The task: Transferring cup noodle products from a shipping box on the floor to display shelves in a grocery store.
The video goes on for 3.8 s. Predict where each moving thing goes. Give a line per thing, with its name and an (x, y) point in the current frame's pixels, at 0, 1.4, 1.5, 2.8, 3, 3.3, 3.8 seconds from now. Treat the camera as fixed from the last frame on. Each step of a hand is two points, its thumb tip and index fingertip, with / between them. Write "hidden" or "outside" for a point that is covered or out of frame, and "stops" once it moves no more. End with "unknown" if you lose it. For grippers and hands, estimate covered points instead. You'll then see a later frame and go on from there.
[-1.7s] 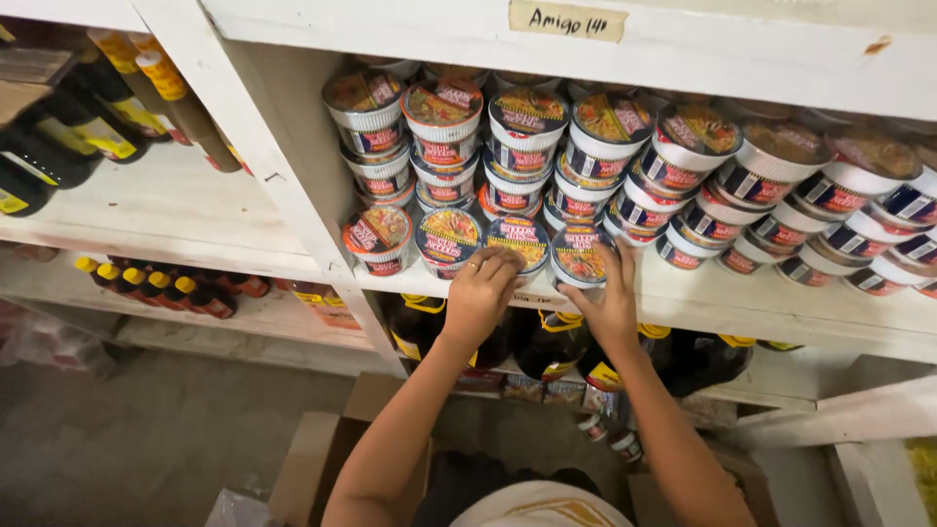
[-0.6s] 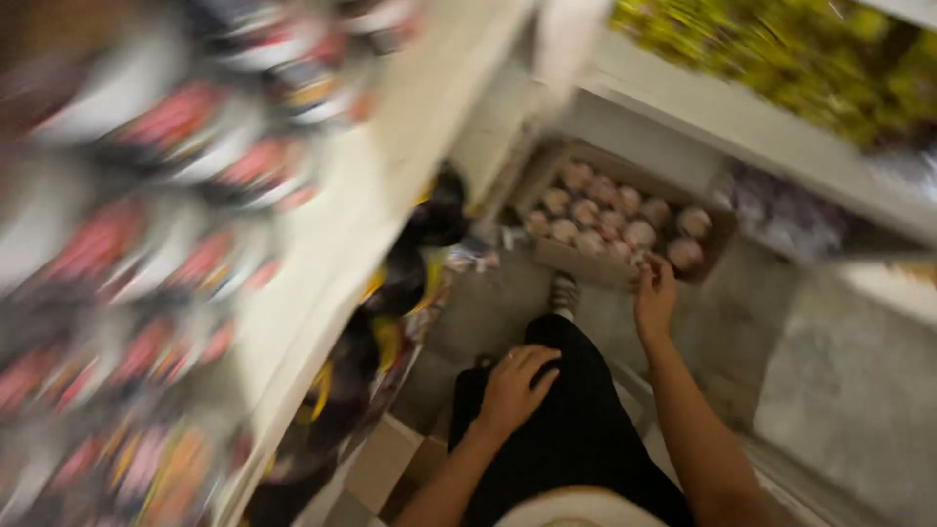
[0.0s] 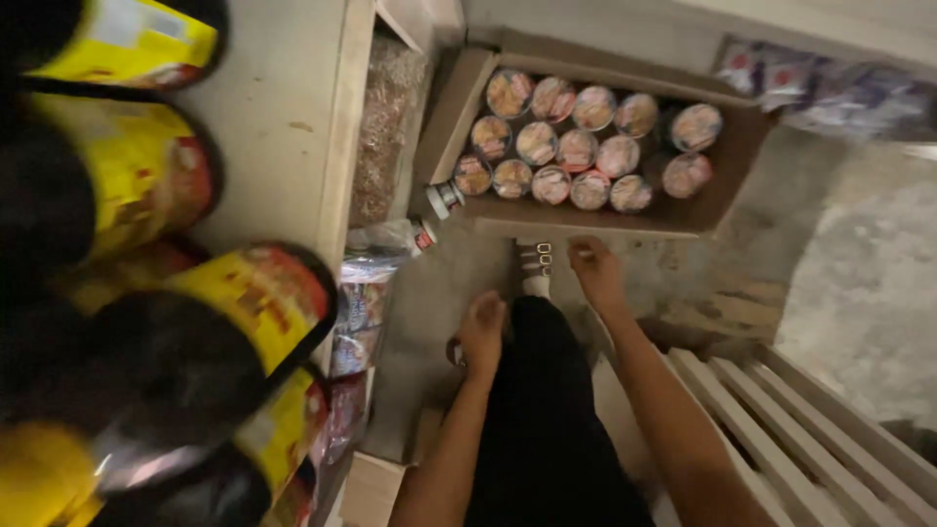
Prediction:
blue-lidded noodle cup: hidden (490, 174) (486, 190) outside outside outside outside
orange-lidded noodle cup: (577, 149) (577, 149) (577, 149) (472, 452) outside outside outside
left hand: (500, 304)/(494, 297) (482, 173)/(455, 158) (478, 192)/(459, 184) outside outside outside outside
right hand: (572, 250)/(574, 241) (531, 157)/(534, 150) (554, 134)/(568, 124) (540, 468)/(506, 445) outside outside outside

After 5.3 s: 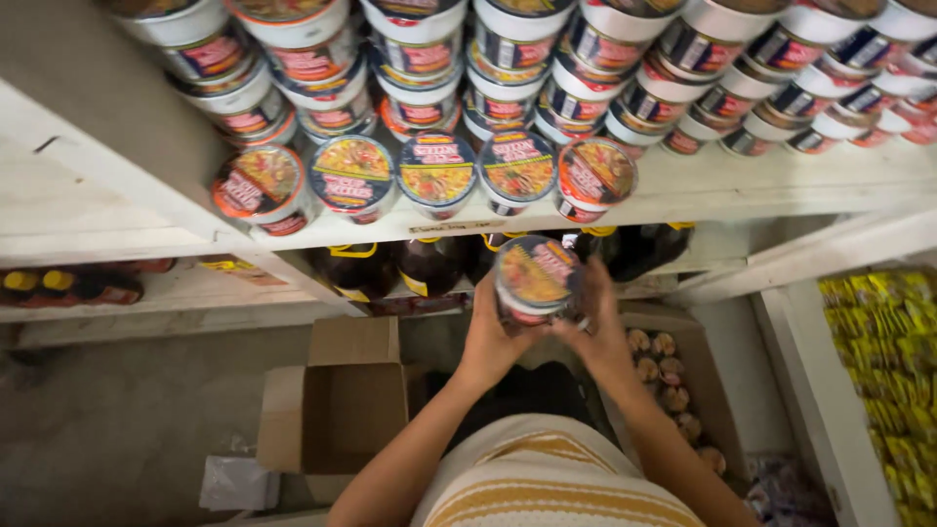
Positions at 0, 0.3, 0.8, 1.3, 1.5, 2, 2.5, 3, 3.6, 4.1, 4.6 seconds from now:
blue-lidded noodle cup: (536, 281) (607, 286) (687, 234) (678, 192) (669, 189) stops
left hand: (549, 331)/(509, 266) (578, 351)/(559, 274) (605, 298)/(625, 264) (606, 330)/(622, 306) (602, 328)/(616, 306) (600, 317)/(615, 297) (596, 225)/(619, 193) (592, 220)/(612, 191) (591, 221)/(615, 192) (615, 270)/(646, 244) (650, 334)/(664, 320)
right hand: (569, 311)/(598, 256) (577, 326)/(603, 286) (651, 265)/(698, 240) (645, 223)/(702, 196) (639, 219)/(684, 193) (637, 216)/(692, 183) (649, 211)/(707, 173) (676, 211)/(689, 187) (663, 213)/(687, 188) (673, 237)/(720, 208) (667, 316)/(680, 304)

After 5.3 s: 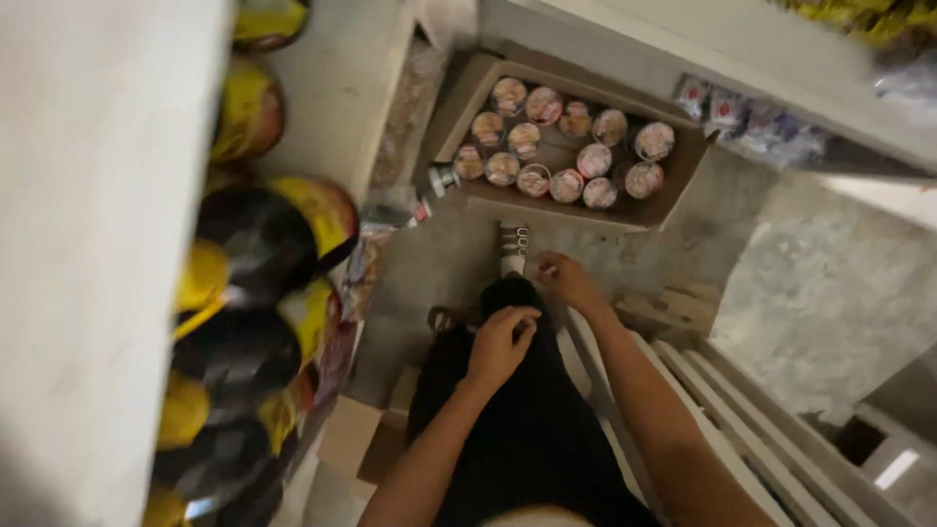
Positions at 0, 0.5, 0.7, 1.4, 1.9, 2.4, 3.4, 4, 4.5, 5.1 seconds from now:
orange-lidded noodle cup: (533, 180) (533, 180) (533, 180) (532, 188) (530, 202) (568, 227) outside outside outside outside
orange-lidded noodle cup: (565, 186) (565, 186) (565, 186) (565, 186) (565, 186) (608, 147) (485, 505) outside outside outside
left hand: (532, 326)/(536, 313) (544, 197)/(542, 187) (534, 197)/(531, 187) (537, 195)/(508, 167) (548, 205)/(510, 180) (588, 236)/(537, 203) outside outside outside outside
right hand: (539, 273)/(537, 258) (556, 149)/(557, 145) (532, 134)/(535, 129) (549, 165)/(543, 157) (560, 128)/(564, 123) (635, 146)/(633, 143) (543, 495)/(501, 449) outside outside/(220, 517) outside

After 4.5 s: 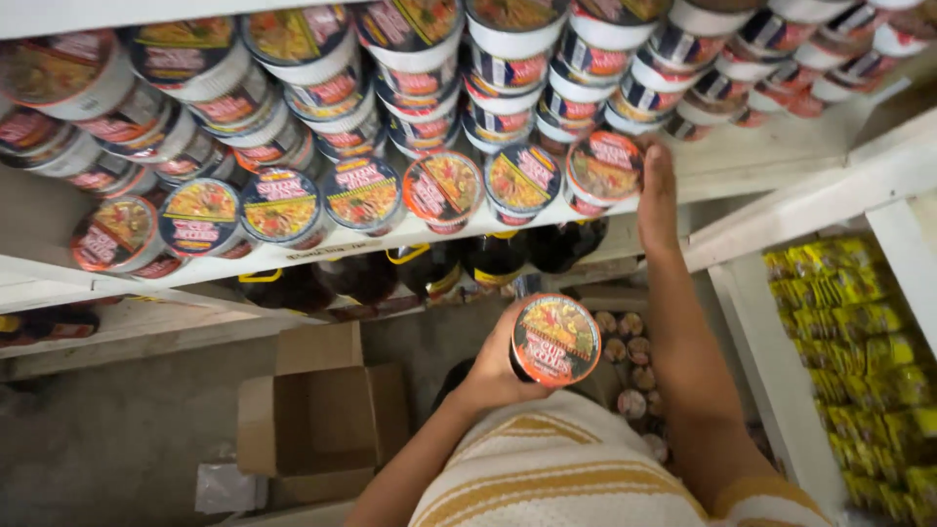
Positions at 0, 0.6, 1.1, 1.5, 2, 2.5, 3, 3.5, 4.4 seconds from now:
orange-lidded noodle cup: (555, 341) (548, 313) (566, 262) (669, 232) (659, 160) (658, 159) (624, 148) (625, 145) (597, 149)
left hand: (557, 386)/(537, 300) (563, 356)/(526, 278) (582, 305)/(531, 238) (611, 321)/(606, 258) (611, 326)/(609, 272) (607, 323)/(607, 271) (615, 332)/(617, 281) (612, 340)/(613, 288) (603, 348)/(609, 307)
right hand: (652, 159)/(638, 148) (589, 208)/(614, 166) (563, 309)/(608, 243) (635, 263)/(715, 215) (628, 187)/(703, 143) (631, 187)/(698, 140) (607, 179)/(667, 127) (611, 183)/(671, 129) (641, 230)/(652, 201)

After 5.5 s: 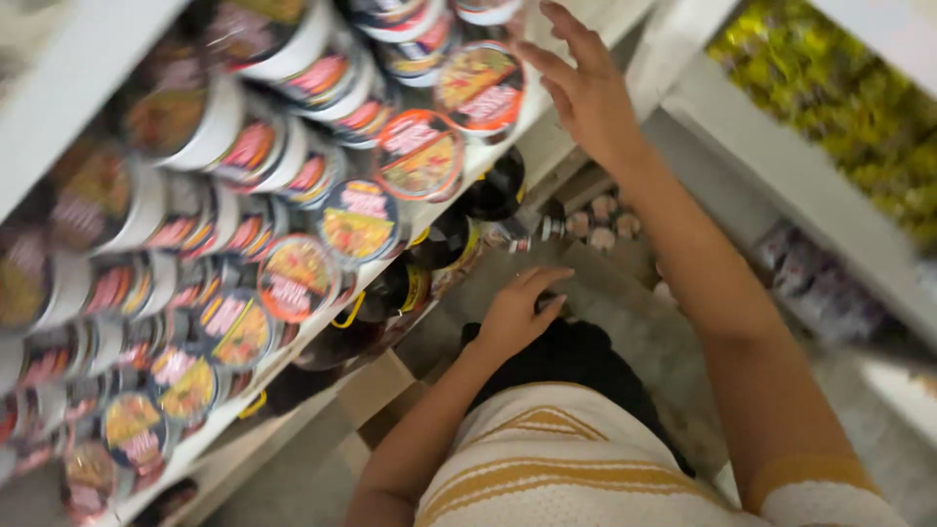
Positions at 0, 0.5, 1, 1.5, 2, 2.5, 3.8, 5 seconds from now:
orange-lidded noodle cup: (482, 91) (528, 46) (509, 70) (516, 80) (514, 87) (506, 81) (499, 121) hidden
orange-lidded noodle cup: (420, 155) (420, 155) (402, 161) (405, 165) (409, 159) (408, 155) (407, 191) hidden
left hand: (561, 300)/(567, 271) (481, 227)/(477, 196) (440, 197)/(426, 164) (434, 199)/(432, 169) (434, 191)/(432, 164) (438, 186)/(435, 167) (466, 253)/(453, 214) (564, 304)/(561, 298)
right hand: (548, 84)/(524, 51) (514, 111)/(485, 75) (525, 113)/(495, 80) (531, 124)/(519, 96) (507, 151)/(513, 105) (499, 144)/(499, 94) (494, 207)/(485, 139) (583, 296)/(582, 291)

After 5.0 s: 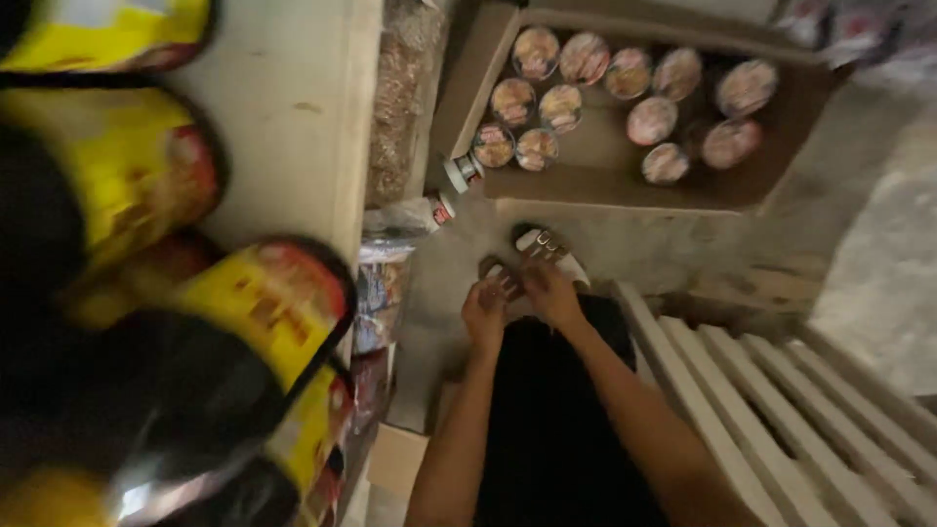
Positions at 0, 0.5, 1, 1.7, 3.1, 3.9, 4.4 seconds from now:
red-lidded white noodle cup: (436, 211) (436, 211) (405, 207) (423, 284) hidden hidden hidden
blue-lidded noodle cup: (463, 173) (463, 173) (458, 212) (451, 267) outside hidden hidden
left hand: (500, 290)/(495, 278) (423, 247)/(411, 240) (383, 236)/(386, 242) (423, 306)/(404, 302) unknown
right hand: (524, 277)/(523, 266) (427, 193)/(426, 169) (421, 210)/(422, 187) (450, 283)/(455, 259) unknown

